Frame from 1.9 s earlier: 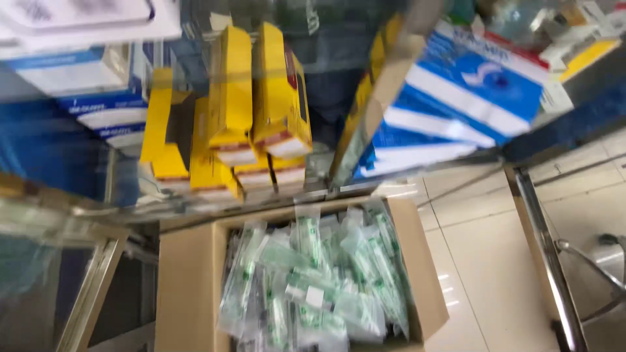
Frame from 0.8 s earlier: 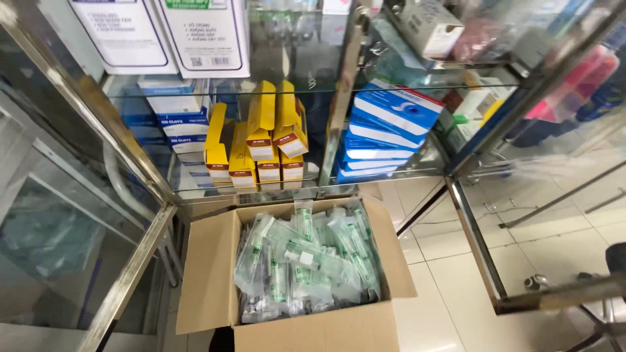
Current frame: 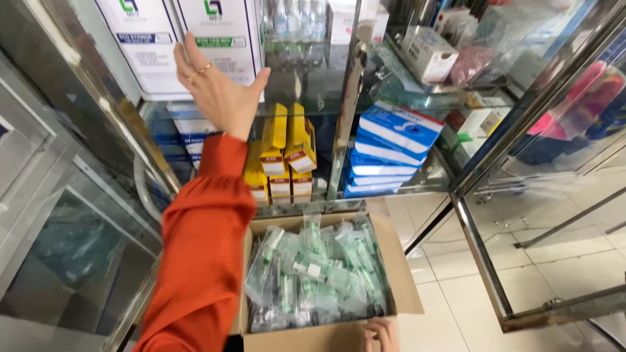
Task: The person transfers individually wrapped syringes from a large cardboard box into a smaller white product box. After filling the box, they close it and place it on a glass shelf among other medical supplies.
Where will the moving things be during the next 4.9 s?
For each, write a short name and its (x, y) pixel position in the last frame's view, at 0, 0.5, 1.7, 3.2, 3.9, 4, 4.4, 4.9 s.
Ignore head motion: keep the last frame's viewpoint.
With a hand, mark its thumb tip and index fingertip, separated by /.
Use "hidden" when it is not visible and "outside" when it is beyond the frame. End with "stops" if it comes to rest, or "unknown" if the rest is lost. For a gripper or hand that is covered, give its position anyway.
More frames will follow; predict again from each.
white syringe product box: (223, 41) (221, 52) (250, 320) (230, 320) (246, 315) (242, 319) (224, 326) (226, 325)
wrapped syringe: (323, 273) (323, 273) (323, 273) (313, 271) (238, 333) (247, 333) (232, 329) (232, 328)
wrapped syringe: hidden hidden hidden hidden hidden hidden (301, 255) (306, 267)
left hand: (266, 74)/(196, 39) (254, 78)/(163, 49) outside/(210, 340) outside outside outside outside outside
right hand: (366, 330)/(368, 326) (363, 321)/(362, 321) outside/(292, 325) (322, 277)/(327, 269) (249, 304)/(249, 299) (258, 290)/(261, 285) (313, 269)/(318, 250) (322, 292)/(312, 258)

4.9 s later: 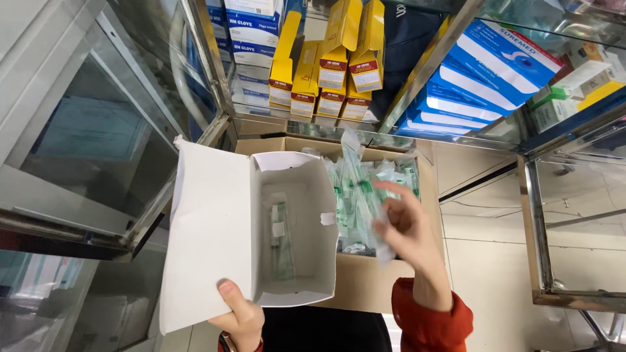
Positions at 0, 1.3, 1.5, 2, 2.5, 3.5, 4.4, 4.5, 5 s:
wrapped syringe: (364, 196) (297, 246) (296, 246) (296, 248) hidden hidden hidden hidden hidden
wrapped syringe: hidden (370, 196) (383, 195) (331, 209) (292, 237) (300, 237) hidden hidden hidden
wrapped syringe: hidden hidden hidden hidden hidden (407, 210) (333, 213) (315, 223) (306, 237)
left hand: (225, 280)/(210, 260) (235, 284)/(216, 263) (236, 283)/(218, 262) (237, 281)/(226, 260) (237, 281)/(226, 260) (234, 288)/(208, 266) (238, 283)/(225, 261) stops
right hand: (375, 225)/(373, 187) (371, 212)/(375, 198) (401, 217)/(403, 195) (367, 232)/(366, 209) (341, 241)/(350, 219) (397, 211)/(399, 202) (331, 200)/(331, 218) (313, 208)/(319, 220) (355, 198)/(369, 185)

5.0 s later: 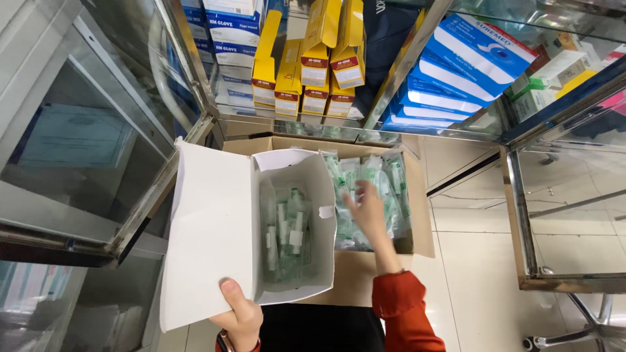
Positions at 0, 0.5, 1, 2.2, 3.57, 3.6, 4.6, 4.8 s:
wrapped syringe: hidden (339, 180) (340, 178) (318, 195) (284, 236) stops
wrapped syringe: hidden hidden hidden hidden (379, 189) (377, 187) (321, 220) (310, 222)
left hand: (226, 278)/(220, 261) (224, 281)/(217, 263) (226, 283)/(209, 263) (226, 280)/(239, 275) (223, 288)/(211, 267) stops
right hand: (346, 194)/(358, 180) (337, 203)/(350, 184) (337, 199)/(345, 190) (320, 205)/(315, 179) (377, 205)/(383, 212) (380, 204)/(385, 211) (350, 256)/(361, 265) (312, 260)/(334, 253)

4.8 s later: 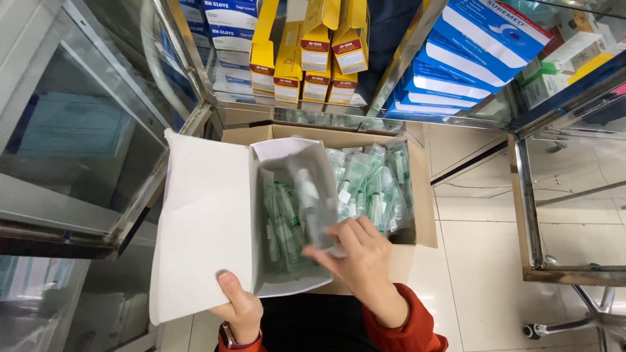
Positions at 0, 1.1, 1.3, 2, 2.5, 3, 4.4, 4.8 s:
wrapped syringe: (313, 205) (295, 224) (297, 223) (301, 220) (301, 219) (302, 216) (301, 214) hidden
wrapped syringe: hidden (376, 170) (299, 203) (269, 235) (267, 234) hidden hidden hidden
wrapped syringe: hidden hidden hidden (373, 189) (378, 181) (275, 238) (271, 237) hidden
wrapped syringe: hidden hidden hidden hidden hidden hidden (400, 162) (345, 187)
wrapped syringe: hidden hidden hidden hidden hidden hidden (377, 200) (301, 219)
right hand: (314, 244)/(337, 237) (363, 205)/(380, 182) (323, 245)/(333, 197) (358, 217)/(380, 206) (381, 210)/(386, 189) (387, 198)/(369, 186) (386, 176)/(381, 176) (343, 192)/(340, 179)

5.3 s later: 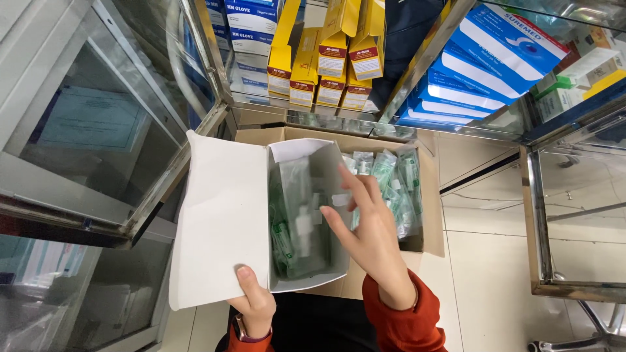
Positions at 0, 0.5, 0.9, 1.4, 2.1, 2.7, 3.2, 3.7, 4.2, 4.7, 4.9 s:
wrapped syringe: (301, 215) (299, 226) (302, 228) (301, 228) (301, 230) (299, 228) hidden hidden hidden hidden hidden
wrapped syringe: hidden hidden (386, 184) (425, 189) (419, 170) (358, 187) (296, 217) (294, 220) hidden hidden hidden
wrapped syringe: hidden hidden hidden hidden hidden hidden (373, 179) (382, 185) (296, 223) stops
left hand: (242, 266)/(230, 243) (241, 266)/(234, 243) (243, 267)/(230, 244) (241, 267)/(224, 243) (245, 270)/(231, 245) (242, 267)/(229, 240) (242, 269)/(227, 245) (239, 271)/(221, 247) (240, 270)/(224, 244) (241, 271)/(218, 247) (239, 270)/(217, 246)
right hand: (325, 208)/(345, 164) (381, 202)/(414, 194) (373, 207)/(406, 185) (419, 194)/(440, 174) (410, 184)/(426, 165) (373, 181)/(384, 141) (356, 202)/(379, 192) (378, 200)/(386, 172) (350, 225)/(356, 191) (346, 208)/(363, 195) (333, 196)/(353, 176)

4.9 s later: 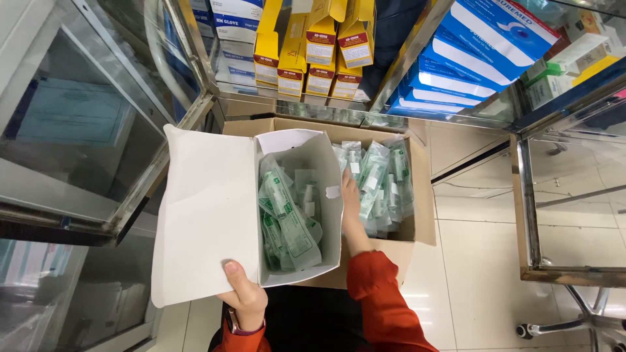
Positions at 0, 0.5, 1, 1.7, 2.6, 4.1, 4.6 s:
wrapped syringe: hidden (369, 173) (353, 171) (279, 203) (282, 208) hidden hidden
wrapped syringe: hidden hidden (323, 201) (304, 185) (314, 209) hidden hidden
wrapped syringe: hidden hidden hidden (371, 187) (371, 187) (287, 216) (296, 224)
wrapped syringe: hidden hidden hidden hidden hidden (330, 174) (271, 211)
right hand: (329, 189)/(349, 169) (360, 179)/(371, 166) (346, 173)/(357, 139) (297, 229)/(270, 215) (381, 170)/(394, 160) (317, 194)/(331, 188) (334, 308)/(339, 278)

